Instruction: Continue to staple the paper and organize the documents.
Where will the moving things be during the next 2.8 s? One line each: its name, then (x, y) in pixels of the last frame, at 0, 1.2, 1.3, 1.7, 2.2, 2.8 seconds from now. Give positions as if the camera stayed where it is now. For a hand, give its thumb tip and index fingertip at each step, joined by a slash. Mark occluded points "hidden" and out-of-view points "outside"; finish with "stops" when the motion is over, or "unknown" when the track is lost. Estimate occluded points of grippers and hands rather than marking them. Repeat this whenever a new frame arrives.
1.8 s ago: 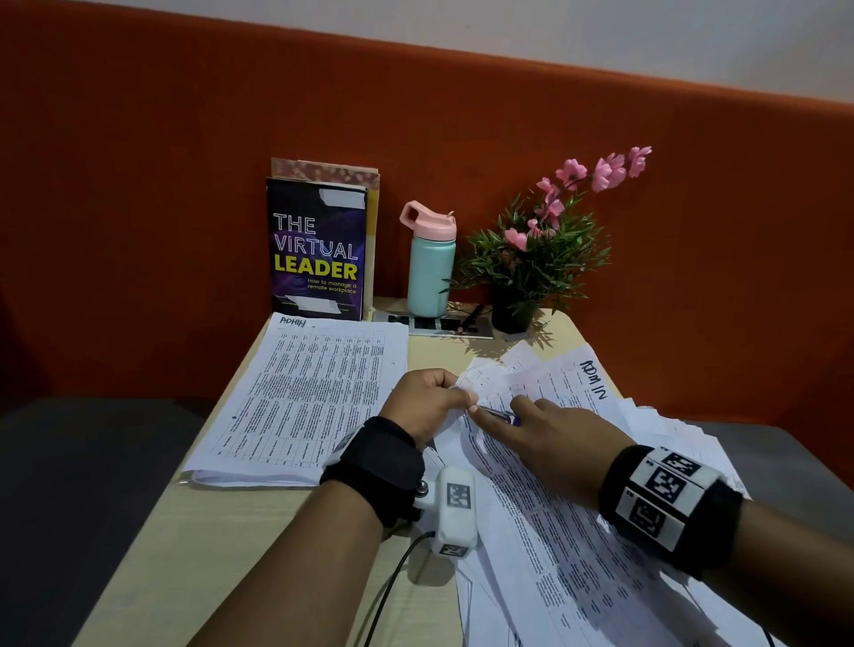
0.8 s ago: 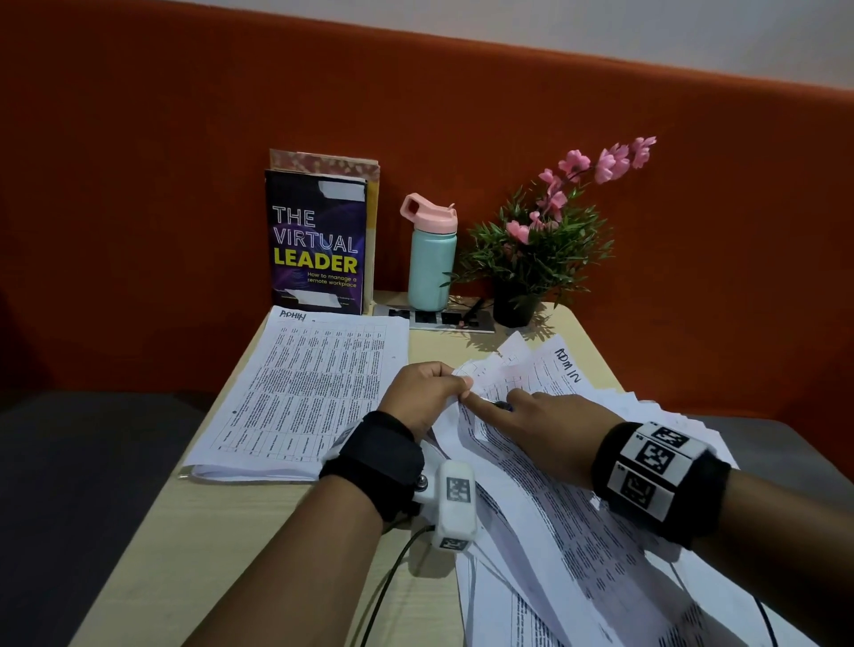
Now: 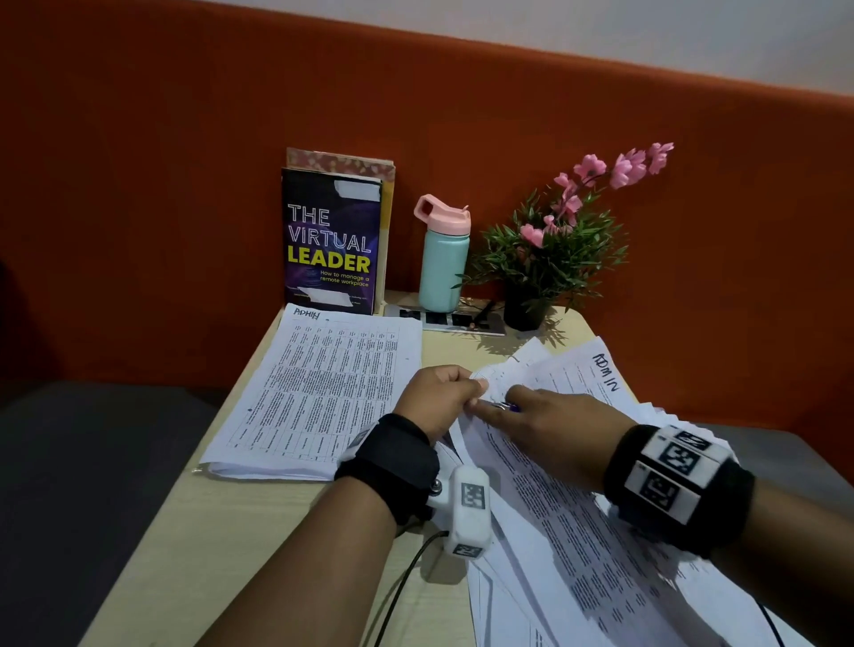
blue stapler with metal tip: (508, 407) (497, 414) (505, 419) (541, 441) (527, 442) (556, 461)
printed sheets marked ADMIN: (574, 507) (574, 523) (571, 517) (562, 542) stops
left hand: (490, 384)/(479, 395) (488, 409)/(493, 402) (489, 404)/(491, 398) (466, 362)/(474, 356) (487, 430)/(491, 419) (475, 440)/(477, 425)
right hand: (518, 428)/(469, 391) (506, 432)/(461, 405) (501, 436)/(464, 402) (513, 438)/(510, 364) (509, 439)/(503, 376) (522, 427)/(528, 388)

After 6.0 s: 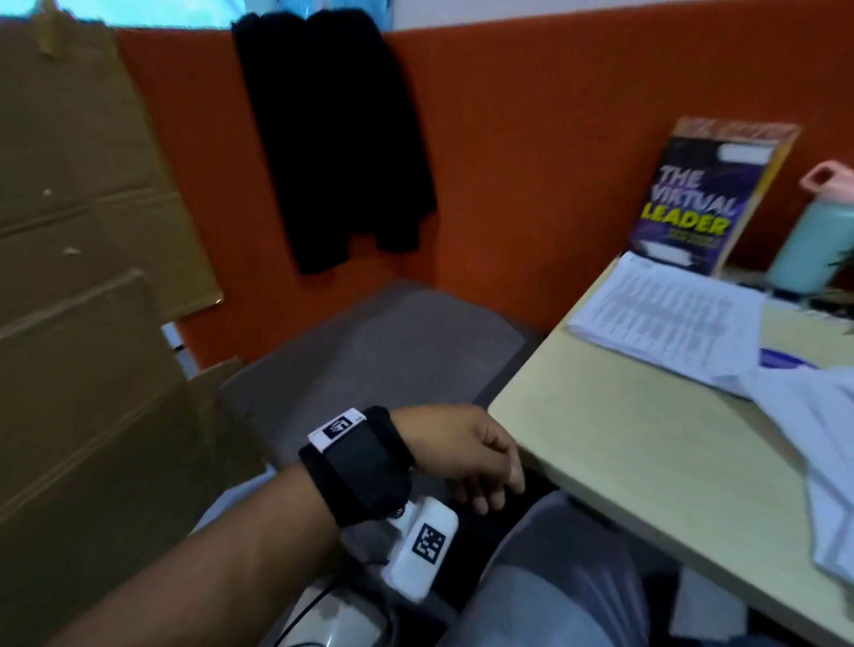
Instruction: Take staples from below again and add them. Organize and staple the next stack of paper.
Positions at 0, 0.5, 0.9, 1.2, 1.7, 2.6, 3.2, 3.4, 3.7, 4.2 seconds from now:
printed sheets marked ADMIN: (817, 434) (817, 434) outside outside outside (852, 331) outside outside outside outside

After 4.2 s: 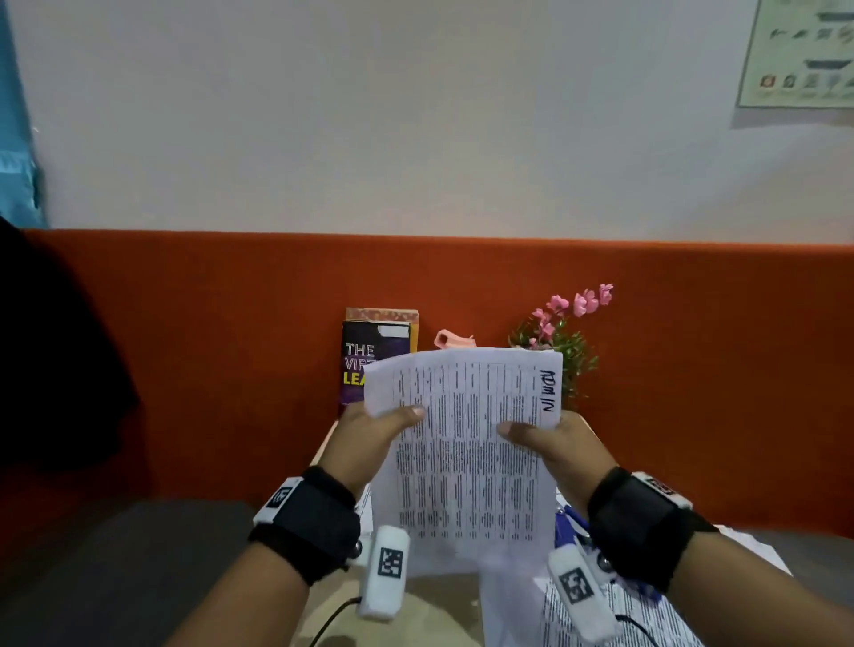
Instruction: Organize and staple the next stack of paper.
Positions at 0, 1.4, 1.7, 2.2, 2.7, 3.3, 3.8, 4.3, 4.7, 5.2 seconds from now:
blue stapler with metal tip: (576, 534) (576, 534) (576, 534) (576, 534) (576, 534) (576, 534) (576, 534) (576, 534) (567, 543) (597, 397)
printed sheets marked ADMIN: (464, 460) (474, 471) (497, 479) (490, 489) (482, 487) (481, 490) (479, 491) (468, 493) (442, 489) (453, 486)
left hand: (423, 405)/(427, 398) (426, 430)/(429, 432) (450, 431)/(452, 437) (456, 444)/(454, 448) (436, 367)/(449, 376) (436, 374)/(435, 397) (435, 392)/(434, 423) (398, 411)/(399, 427) (376, 414)/(373, 431) (391, 415)/(388, 429)
right hand: (499, 425)/(494, 405) (553, 420)/(558, 409) (451, 357)/(440, 352) (448, 364)/(450, 362) (438, 361)/(443, 366) (439, 356)/(433, 349) (436, 346)/(433, 348) (513, 329)/(514, 331) (541, 576)/(580, 537) (604, 418)/(589, 400)

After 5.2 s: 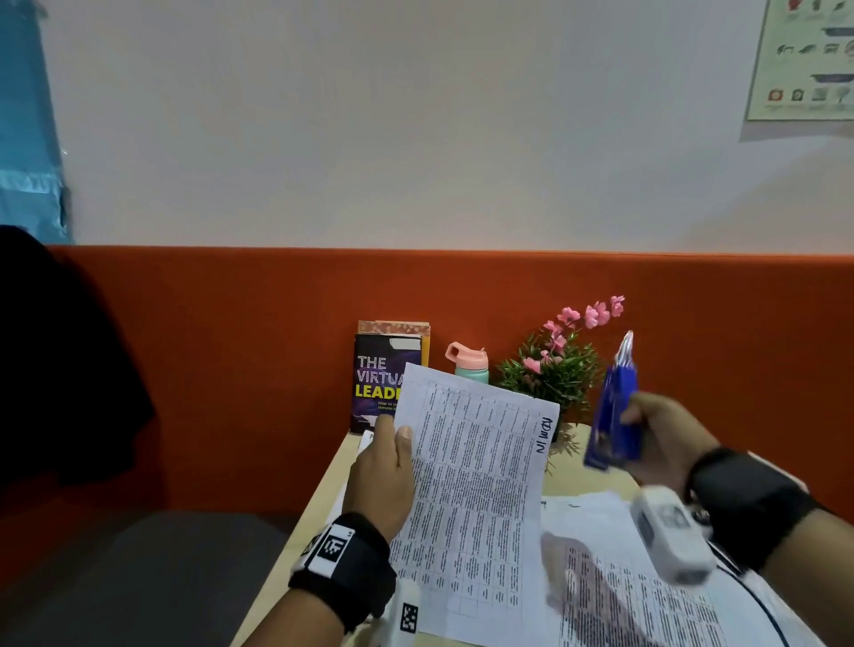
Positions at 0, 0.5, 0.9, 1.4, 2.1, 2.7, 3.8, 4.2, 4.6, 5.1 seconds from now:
blue stapler with metal tip: (615, 411) (514, 329) (512, 334) (568, 350) (603, 550) (619, 556) (617, 562) (587, 580) (587, 600) (526, 563)
printed sheets marked ADMIN: (470, 500) (516, 525) (538, 543) (500, 521) (413, 495) stops
sheets printed with dense tables: (634, 594) (634, 594) (634, 594) (634, 594) (634, 594) (614, 641) (606, 642) outside outside outside
left hand: (407, 428)/(404, 442) (462, 439)/(457, 455) (479, 435)/(471, 448) (431, 434)/(432, 445) (364, 441)/(349, 425) (558, 540)/(526, 524) (483, 514)/(480, 513) (499, 509)/(502, 517) stops
right hand: (621, 431)/(605, 413) (509, 294)/(502, 307) (518, 274)/(516, 332) (577, 285)/(557, 317) (564, 507)/(575, 532) (590, 514)/(598, 543) (567, 529)/(553, 499) (549, 540)/(533, 503) (550, 549)/(522, 532) (531, 551)/(504, 531)

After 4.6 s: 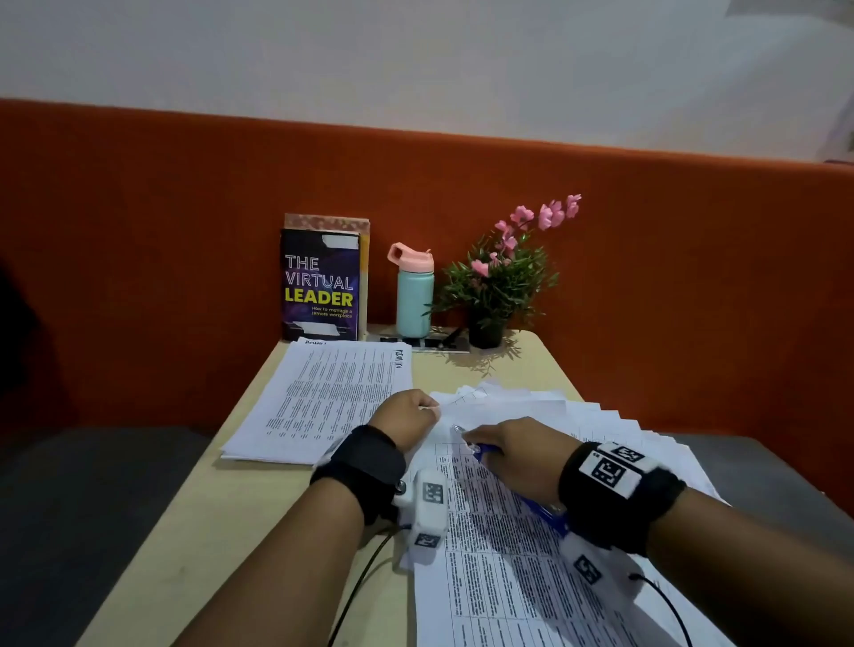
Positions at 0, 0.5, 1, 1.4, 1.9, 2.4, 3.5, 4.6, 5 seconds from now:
blue stapler with metal tip: (518, 488) (475, 463) (464, 450) (462, 439) (460, 426) (454, 428) (484, 448) hidden hidden
sheets printed with dense tables: (514, 540) (494, 534) (498, 528) (506, 526) (514, 535) (516, 531) (515, 519) stops
left hand: (439, 412)/(439, 416) (439, 408)/(436, 417) (433, 396)/(435, 403) (436, 397)/(438, 403) (430, 413)/(435, 412) (432, 414)/(437, 415) (444, 416)/(439, 411) (445, 432)/(453, 417) (446, 432)/(450, 416)
right hand: (485, 443)/(459, 429) (466, 446)/(440, 429) (462, 442)/(431, 407) (469, 447)/(431, 408) (470, 448)/(431, 407) (468, 449)/(428, 414) (479, 433)/(453, 404) (486, 449)/(444, 404) (467, 436)/(441, 406)

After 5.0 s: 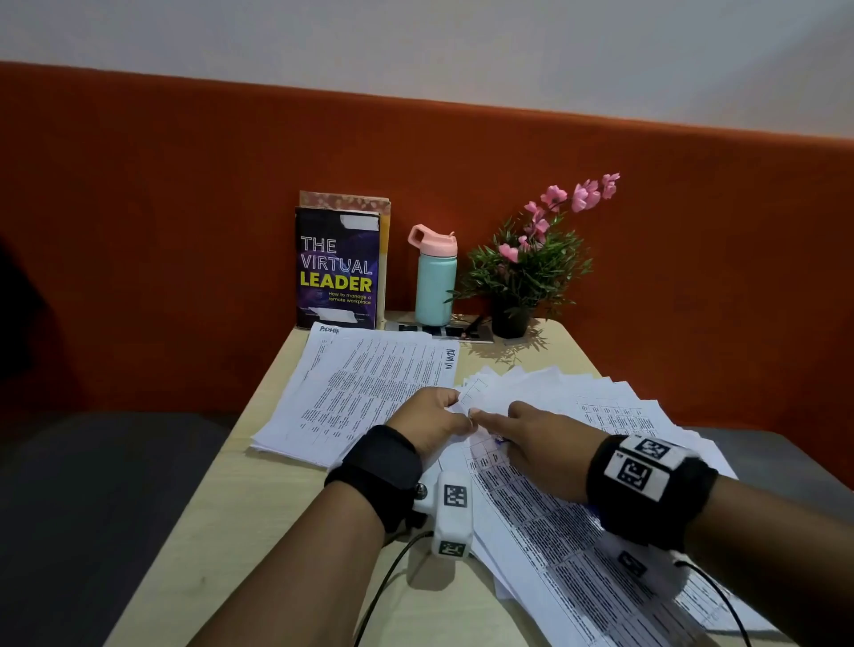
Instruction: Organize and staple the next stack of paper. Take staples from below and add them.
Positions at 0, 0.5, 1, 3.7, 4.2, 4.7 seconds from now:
sheets printed with dense tables: (567, 534) (564, 530) (561, 525) hidden hidden (507, 490)

